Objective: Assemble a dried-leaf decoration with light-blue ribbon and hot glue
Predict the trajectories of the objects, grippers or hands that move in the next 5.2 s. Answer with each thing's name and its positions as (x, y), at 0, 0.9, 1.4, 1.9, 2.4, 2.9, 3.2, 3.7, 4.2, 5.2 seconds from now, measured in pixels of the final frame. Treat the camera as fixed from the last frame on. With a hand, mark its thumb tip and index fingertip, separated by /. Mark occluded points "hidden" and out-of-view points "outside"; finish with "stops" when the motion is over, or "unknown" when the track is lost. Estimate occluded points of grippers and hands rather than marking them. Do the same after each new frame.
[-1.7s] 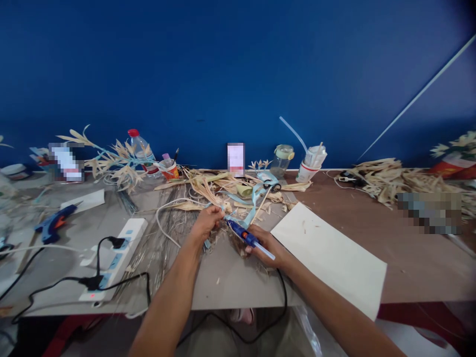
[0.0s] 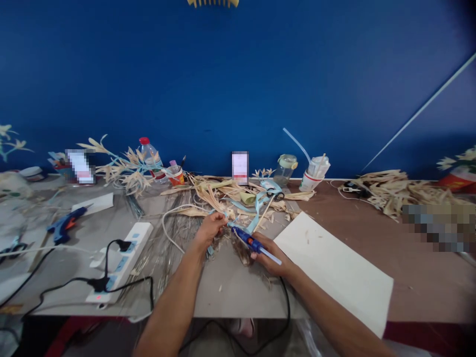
blue hot glue gun: (250, 242) (265, 246) (316, 244) (318, 251) stops
left hand: (231, 220)/(225, 223) (230, 220)/(223, 223) (232, 221)/(225, 223) (234, 222)/(228, 224) (235, 222)/(230, 224) (236, 223)/(230, 224) (236, 224)/(229, 227) (236, 227)/(231, 227) (237, 229)/(233, 228) (228, 217)/(224, 218)
right hand: (251, 255)/(252, 255) (264, 263)/(264, 253) (315, 250)/(318, 249) (252, 234)/(247, 226) (235, 228)/(234, 230) (238, 225)/(239, 231) (238, 226)/(239, 231) (238, 229)/(234, 232) (238, 229)/(236, 232) (233, 225)/(237, 231)

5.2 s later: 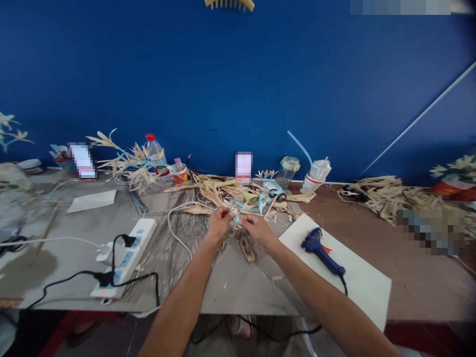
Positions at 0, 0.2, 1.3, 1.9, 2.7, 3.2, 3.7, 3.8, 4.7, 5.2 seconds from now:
light-blue ribbon: (237, 218) (240, 225) (248, 209) stops
left hand: (234, 213)/(230, 215) (229, 211)/(227, 212) (240, 215)/(234, 215) (241, 216)/(235, 216) (243, 219)/(236, 217) stops
right hand: (239, 222)/(242, 227) (246, 241)/(253, 244) (257, 207)/(254, 195) (243, 220)/(240, 224) (246, 226)/(242, 231) (248, 221)/(247, 228) (247, 218)/(245, 224) stops

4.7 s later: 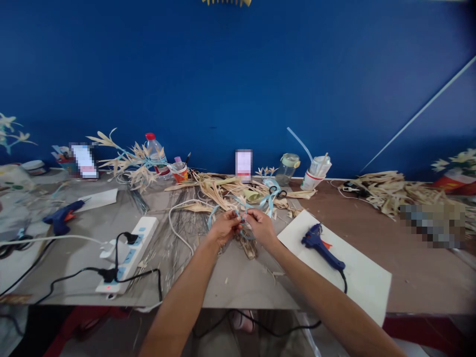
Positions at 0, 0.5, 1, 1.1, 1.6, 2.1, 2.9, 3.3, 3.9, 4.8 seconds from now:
right hand: (245, 214)/(242, 218) (246, 217)/(243, 218) (246, 221)/(245, 223) (245, 222)/(245, 223) (246, 224)/(247, 224) (247, 222)/(245, 225) (249, 222)/(246, 227) (248, 221)/(246, 227) (250, 222)/(245, 222) (248, 224)/(245, 223)

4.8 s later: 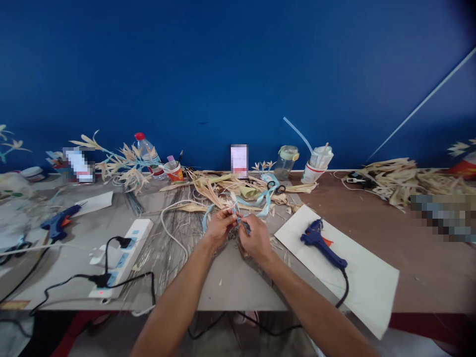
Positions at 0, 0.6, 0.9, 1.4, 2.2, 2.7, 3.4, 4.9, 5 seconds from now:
left hand: (240, 216)/(236, 215) (241, 216)/(239, 215) (242, 216)/(239, 215) (244, 217)/(243, 217) (248, 223)/(243, 219) (247, 222)/(242, 220) (246, 223)/(243, 219) (242, 220)/(237, 217) (242, 220)/(236, 217)
right hand: (242, 224)/(238, 223) (242, 222)/(241, 222) (242, 223)/(241, 221) (247, 214)/(244, 218) (247, 214)/(244, 217) (247, 215)/(243, 218) (249, 213)/(247, 217) (248, 220)/(243, 219) (248, 220)/(243, 220)

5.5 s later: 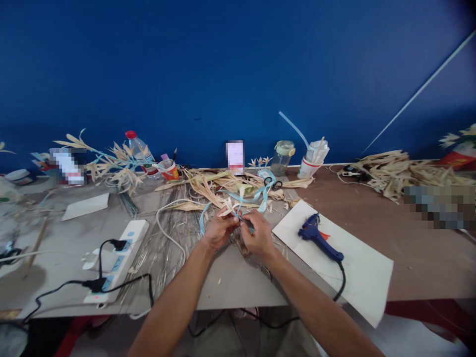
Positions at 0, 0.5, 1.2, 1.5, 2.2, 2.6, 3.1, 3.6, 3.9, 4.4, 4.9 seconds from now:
right hand: (243, 223)/(239, 221) (241, 219)/(240, 223) (244, 215)/(243, 221) (245, 213)/(243, 218) (244, 213)/(242, 218) (244, 214)/(246, 220) (244, 220)/(245, 221) (243, 220)/(245, 222) (242, 220)/(243, 225) stops

